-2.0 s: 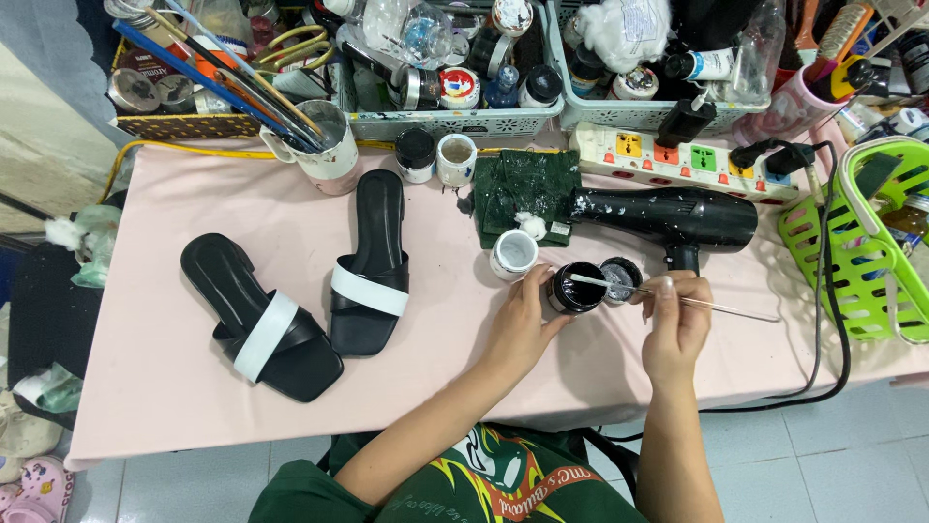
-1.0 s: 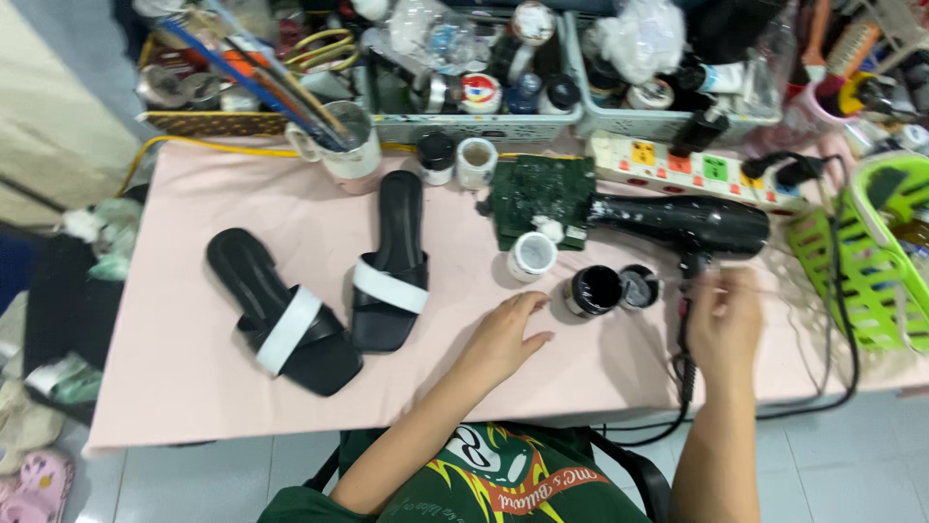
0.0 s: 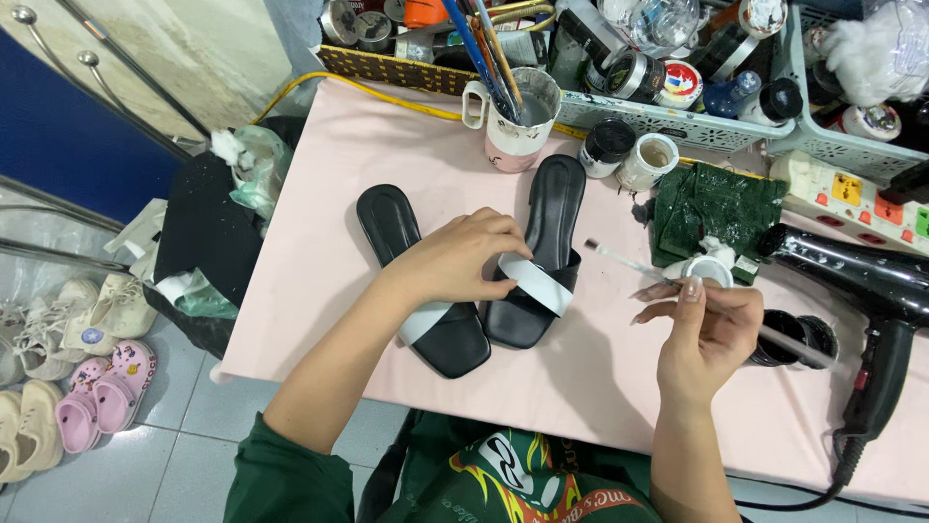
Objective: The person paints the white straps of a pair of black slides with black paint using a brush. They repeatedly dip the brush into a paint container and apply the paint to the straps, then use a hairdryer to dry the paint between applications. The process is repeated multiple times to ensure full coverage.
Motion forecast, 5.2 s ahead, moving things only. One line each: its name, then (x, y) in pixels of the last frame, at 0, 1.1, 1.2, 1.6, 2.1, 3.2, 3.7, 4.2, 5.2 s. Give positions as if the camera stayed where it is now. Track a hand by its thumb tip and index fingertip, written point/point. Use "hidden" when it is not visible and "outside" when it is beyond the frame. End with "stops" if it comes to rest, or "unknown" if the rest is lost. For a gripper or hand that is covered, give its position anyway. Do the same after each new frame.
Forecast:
thin paintbrush: (711, 304) (602, 301) (602, 300) (607, 299) (611, 299) (618, 290) (606, 305) (594, 292) (592, 258)
left hand: (506, 288)/(522, 262) (511, 246)/(527, 224) (508, 235)/(526, 229) (505, 221)/(522, 223) (502, 299)/(522, 242) (496, 270)/(498, 239) (488, 284)/(485, 268) (515, 300)/(528, 257) (513, 300)/(523, 258)
right hand: (693, 285)/(706, 294) (571, 300)/(573, 301) (571, 301)/(575, 304) (574, 300)/(578, 306) (566, 306)/(584, 305) (570, 298)/(596, 300) (557, 319)/(583, 317) (543, 315)/(574, 310) (562, 269)/(585, 272)

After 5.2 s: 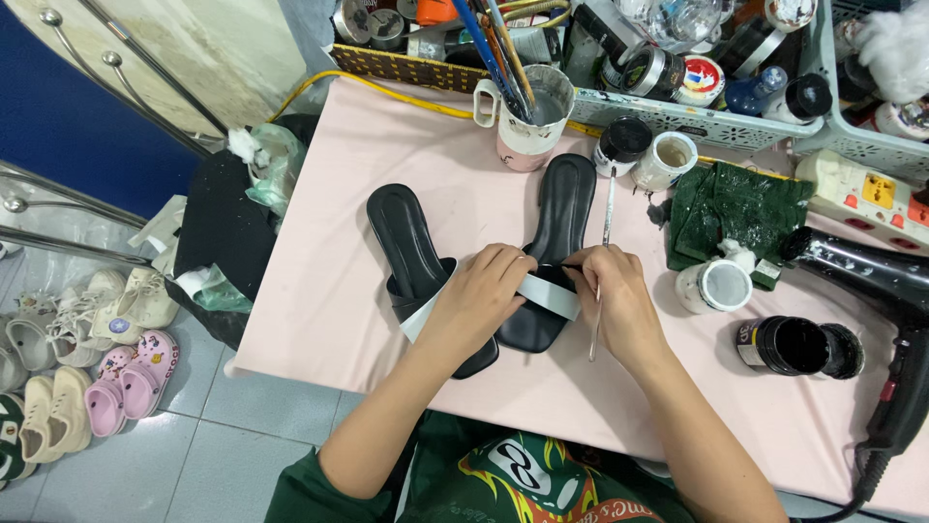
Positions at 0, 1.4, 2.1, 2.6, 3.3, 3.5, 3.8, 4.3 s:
thin paintbrush: (602, 264) (644, 343) (648, 348) (693, 363) (782, 371) (771, 373) (653, 391) (583, 394)
right hand: (571, 275)/(595, 278) (612, 319)/(632, 320) (611, 319)/(631, 321) (657, 330)/(682, 331) (780, 355)/(789, 368) (766, 360)/(780, 368) (652, 396)/(667, 395) (567, 398)/(562, 378)

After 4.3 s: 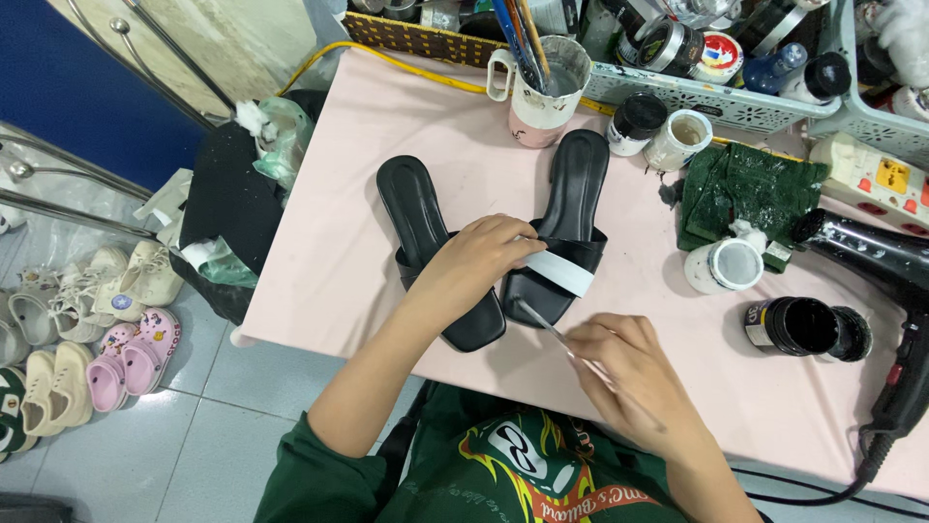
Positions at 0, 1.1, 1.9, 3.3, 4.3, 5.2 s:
thin paintbrush: (592, 365) (591, 336) (645, 344) (604, 349) (629, 335) (599, 345)
right hand: (576, 369)/(572, 348) (577, 332)/(589, 328) (603, 331)/(615, 332) (572, 337)/(586, 337) (599, 321)/(611, 319) (581, 337)/(598, 333)

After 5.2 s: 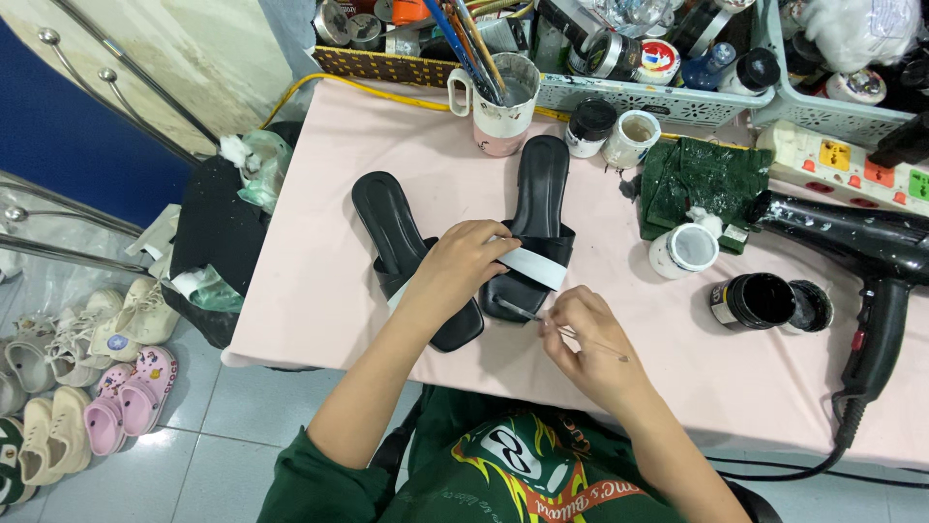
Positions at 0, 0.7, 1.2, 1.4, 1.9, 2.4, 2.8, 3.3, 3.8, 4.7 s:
thin paintbrush: (560, 328) (675, 294) stops
black hair dryer: (864, 240) (864, 240) (876, 244) (924, 246) (743, 212) (684, 214) (709, 220) (667, 179) (634, 161) (644, 141)
black slide with white strap: (533, 231) (539, 231) (540, 229) (535, 231) (530, 230) (527, 227) (526, 229) (518, 274) stops
left hand: (503, 273)/(516, 244) (503, 270)/(513, 242) (503, 269)/(512, 241) (501, 275)/(511, 244) (498, 278)/(509, 246) (498, 274)/(498, 229) (491, 243)/(499, 230) (539, 210)/(560, 146) (565, 234)/(554, 129) (594, 234)/(568, 114)
right hand: (556, 332)/(570, 325) (860, 291)/(863, 265) (846, 303)/(865, 314) (887, 324)/(897, 334) (745, 300)/(784, 270) (710, 290)/(747, 260) (722, 296)/(762, 259) (705, 264)/(737, 226) (689, 245)/(703, 185) (711, 230)/(730, 168)

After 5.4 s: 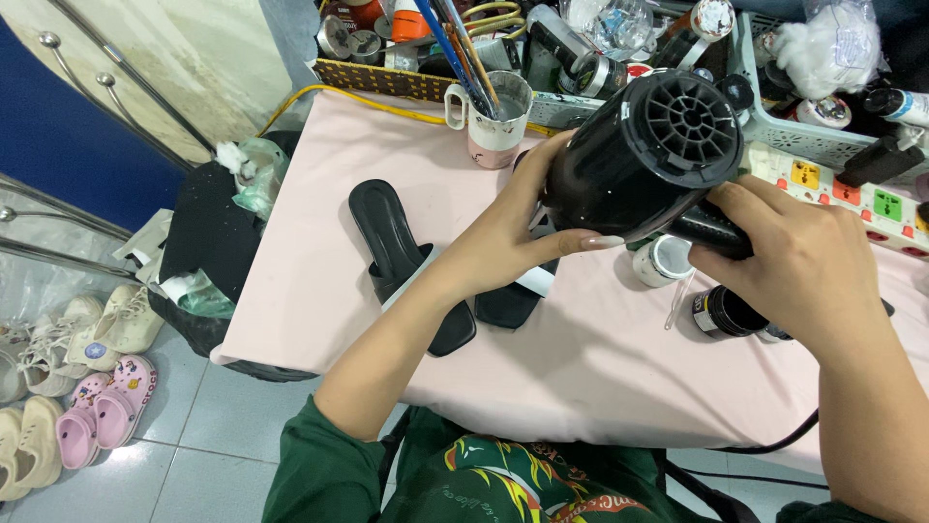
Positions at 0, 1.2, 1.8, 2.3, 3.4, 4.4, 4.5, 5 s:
black hair dryer: (643, 160) (626, 211) (632, 215) (623, 223) (611, 215) (610, 219) (607, 217) (597, 232)
left hand: (596, 246)/(578, 130) (587, 299)/(567, 175) (591, 301)/(572, 182) (585, 307)/(563, 184) (574, 300)/(559, 174) (588, 308)/(568, 176) (589, 317)/(569, 166) (588, 317)/(556, 187)
right hand: (697, 248)/(715, 191) (685, 289)/(690, 237) (693, 294)/(702, 249) (687, 302)/(695, 251) (673, 294)/(679, 242) (677, 294)/(689, 247) (674, 291)/(686, 245) (667, 303)/(677, 253)

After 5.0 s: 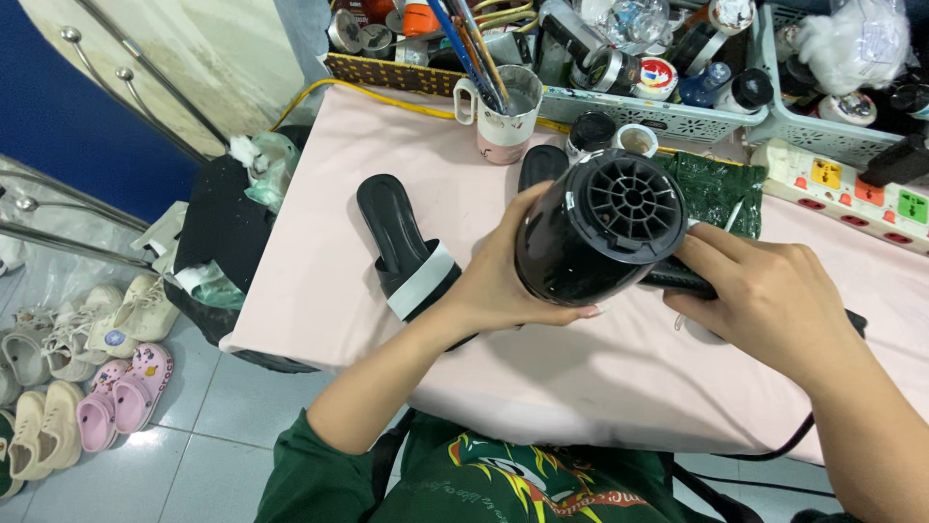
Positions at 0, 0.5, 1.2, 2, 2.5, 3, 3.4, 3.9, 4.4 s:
black hair dryer: (599, 230) (584, 223) (686, 248) (703, 161) (689, 165) (680, 155) (669, 148) (683, 147) (667, 136)
black slide with white strap: (539, 169) (539, 169) (539, 169) (519, 227) stops
left hand: (589, 317)/(558, 183) (579, 314)/(543, 180) (530, 199)/(542, 154) (489, 235)/(496, 218) (492, 238)/(496, 225) (490, 234)/(498, 220) (487, 230)/(499, 215) (495, 239)/(501, 229) (493, 241)/(502, 228)
right hand: (671, 304)/(681, 252) (687, 366)/(724, 353) (556, 290)/(562, 246) (566, 213)/(581, 173) (570, 219)/(586, 186) (562, 216)/(577, 184) (548, 216)/(563, 177) (561, 209)/(576, 181) (551, 206)/(562, 173)

